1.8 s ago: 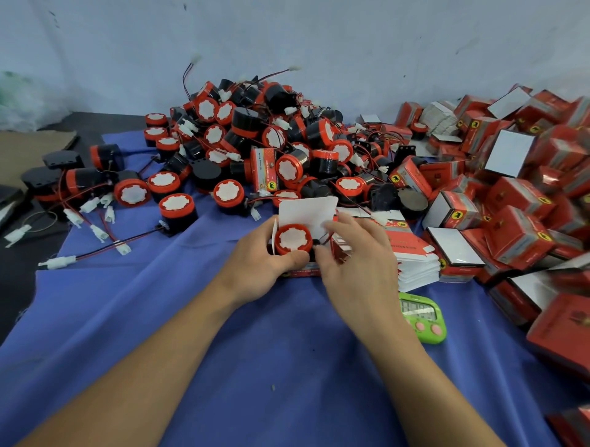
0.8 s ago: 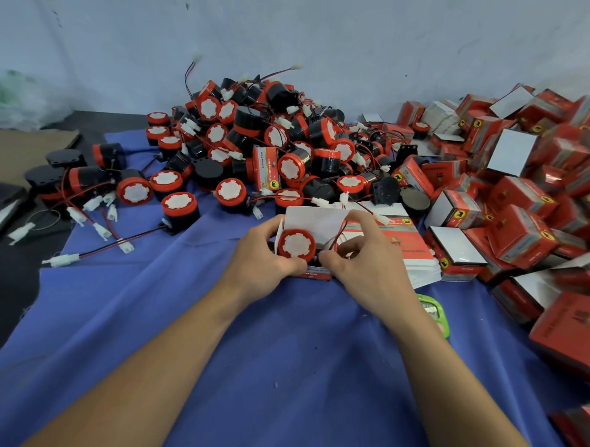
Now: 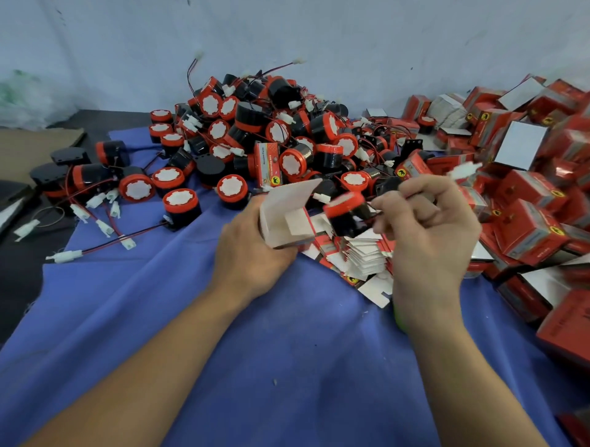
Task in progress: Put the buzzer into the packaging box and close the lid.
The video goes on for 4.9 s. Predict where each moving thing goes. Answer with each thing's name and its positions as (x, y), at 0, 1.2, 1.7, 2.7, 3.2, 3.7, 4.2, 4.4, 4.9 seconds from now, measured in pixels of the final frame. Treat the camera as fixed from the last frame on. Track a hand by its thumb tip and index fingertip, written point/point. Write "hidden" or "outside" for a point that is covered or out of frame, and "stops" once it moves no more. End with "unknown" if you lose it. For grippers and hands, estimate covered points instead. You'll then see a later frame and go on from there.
red and black wired buzzer: (348, 214) (349, 292) (337, 307) (317, 248) (307, 249) stops
red packaging box: (289, 221) (302, 229) (294, 229) (313, 254) (313, 256) stops
left hand: (305, 243)/(281, 196) (290, 253)/(285, 204) (292, 255)/(286, 210) (309, 275)/(316, 227) (310, 278)/(317, 226) (314, 253)/(319, 230) (317, 249)/(312, 219) stops
right hand: (386, 198)/(400, 193) (339, 229)/(346, 248) (338, 321)/(324, 291) (348, 233)/(341, 245) (347, 250)/(339, 258) (354, 209)/(354, 202) (352, 213)/(354, 224) (351, 219)/(355, 243) (328, 238)/(347, 267)

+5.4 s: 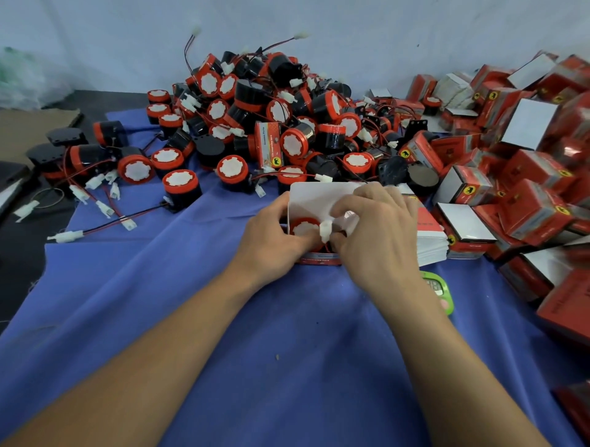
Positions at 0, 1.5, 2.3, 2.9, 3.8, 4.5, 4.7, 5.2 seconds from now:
red and black wired buzzer: (305, 230) (303, 225) (308, 237) (308, 237) (303, 230) (309, 233) (313, 233) (317, 243)
left hand: (323, 228)/(318, 197) (322, 221)/(315, 201) (315, 232)/(329, 207) (314, 233)/(319, 204) (328, 243)/(311, 206) (307, 245)/(328, 206) (305, 237)/(331, 203) (311, 240)/(321, 218)
right hand: (334, 236)/(334, 219) (317, 235)/(323, 230) (335, 222)/(355, 210) (326, 221)/(350, 206) (331, 232)/(324, 223) (329, 222)/(342, 235) (335, 220)/(345, 227) (344, 214)/(354, 224)

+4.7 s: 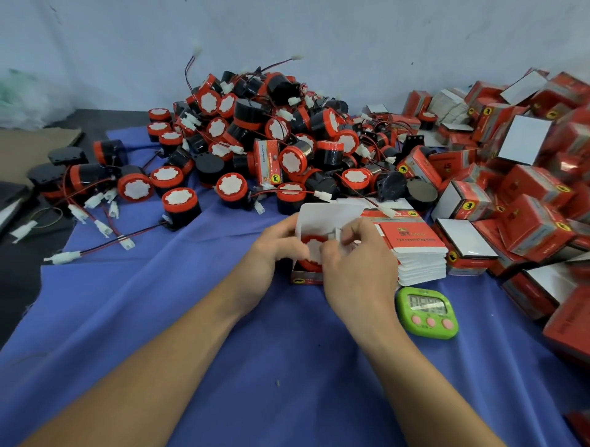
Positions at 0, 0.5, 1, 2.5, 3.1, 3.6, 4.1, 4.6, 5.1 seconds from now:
red and black wired buzzer: (313, 252) (317, 261) (314, 264) (313, 269) (312, 271) (307, 266) (307, 269) stops
red packaging box: (313, 257) (315, 259) (312, 260) (315, 264) (313, 270) (316, 269) (311, 270) stops
left hand: (305, 256)/(331, 221) (311, 258)/(320, 236) (325, 245)/(327, 230) (318, 244)/(309, 241) (321, 239)/(308, 244) (315, 231)/(322, 235) (302, 258)/(317, 236) stops
right hand: (334, 238)/(345, 246) (343, 232)/(354, 242) (318, 237)/(326, 235) (364, 221)/(348, 212) (328, 248)/(313, 233) (323, 248)/(318, 239) (329, 245)/(324, 247) (333, 244)/(323, 242) (336, 246)/(333, 263)

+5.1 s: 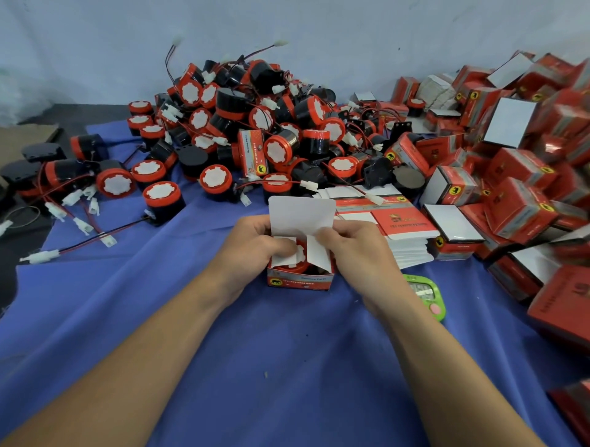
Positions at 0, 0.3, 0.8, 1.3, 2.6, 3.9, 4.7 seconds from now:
left hand: (291, 247)/(307, 228) (294, 247)/(309, 229) (303, 241)/(307, 226) (315, 235)/(313, 222) (298, 273)/(311, 250) (299, 273)/(316, 261) (301, 258)/(309, 239)
right hand: (322, 235)/(320, 252) (324, 245)/(322, 252) (337, 234)/(313, 227) (322, 249)/(304, 231) (314, 271)/(305, 243) (315, 266)/(315, 258) (316, 253)/(302, 236)

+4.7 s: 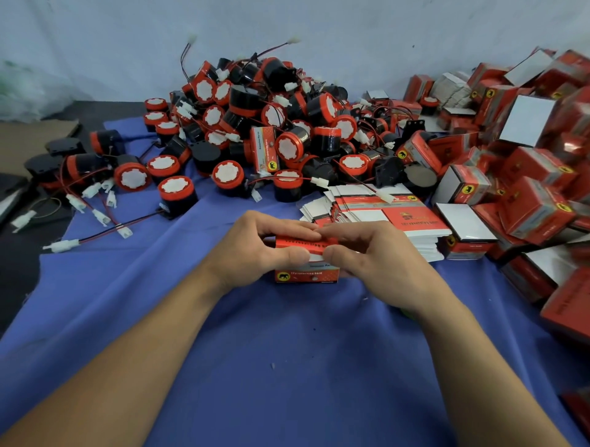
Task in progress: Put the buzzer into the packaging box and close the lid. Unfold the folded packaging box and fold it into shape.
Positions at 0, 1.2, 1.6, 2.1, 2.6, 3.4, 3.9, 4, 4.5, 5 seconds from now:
red packaging box: (307, 259) (300, 235) (303, 232) (294, 237) outside hidden hidden hidden hidden hidden
red and white folding carton: hidden hidden hidden hidden (359, 208) (337, 205) (291, 195) (288, 208) (269, 238) (253, 217)
left hand: (311, 253)/(318, 234) (283, 247)/(289, 207) (272, 251)/(281, 226) (287, 231)/(281, 201) (261, 209)/(272, 196) (267, 227)/(279, 209) (274, 194)/(281, 180) (267, 188)/(275, 202) (253, 208)/(264, 206) (253, 180)/(275, 183)
right hand: (325, 248)/(311, 231) (315, 242)/(310, 222) (318, 238)/(310, 219) (295, 261)/(309, 229) (501, 93)/(466, 111) (335, 216)/(343, 199) (333, 166)/(321, 155) (331, 172)/(315, 163) (297, 206)/(296, 185) (245, 241)/(257, 184)

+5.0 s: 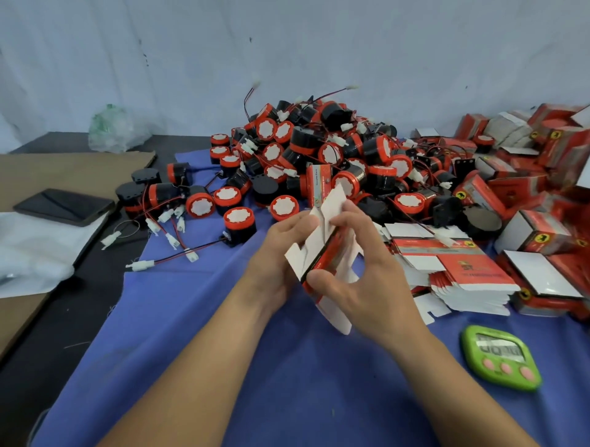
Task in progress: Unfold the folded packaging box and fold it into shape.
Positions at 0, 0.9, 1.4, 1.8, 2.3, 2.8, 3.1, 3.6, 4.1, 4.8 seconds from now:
red and white folding carton: (327, 258) (334, 247) (346, 244) (342, 244) (331, 251) (349, 257) (343, 264) (349, 276) (332, 271) (341, 264)
left hand: (321, 220)/(339, 222) (324, 241)/(303, 205) (340, 271)/(330, 214) (329, 249)/(333, 223) (320, 245)/(332, 225) (336, 250)/(346, 233) (327, 259)/(346, 236) (330, 278)/(354, 270) (298, 282)/(326, 273) (330, 258)/(336, 229)
right hand: (312, 278)/(328, 225) (355, 257)/(353, 232) (367, 242)/(368, 225) (366, 251)/(364, 229) (344, 248)/(344, 228) (365, 240)/(367, 263) (352, 249)/(340, 238) (352, 278)/(342, 250) (324, 288)/(327, 244) (352, 251)/(341, 250)

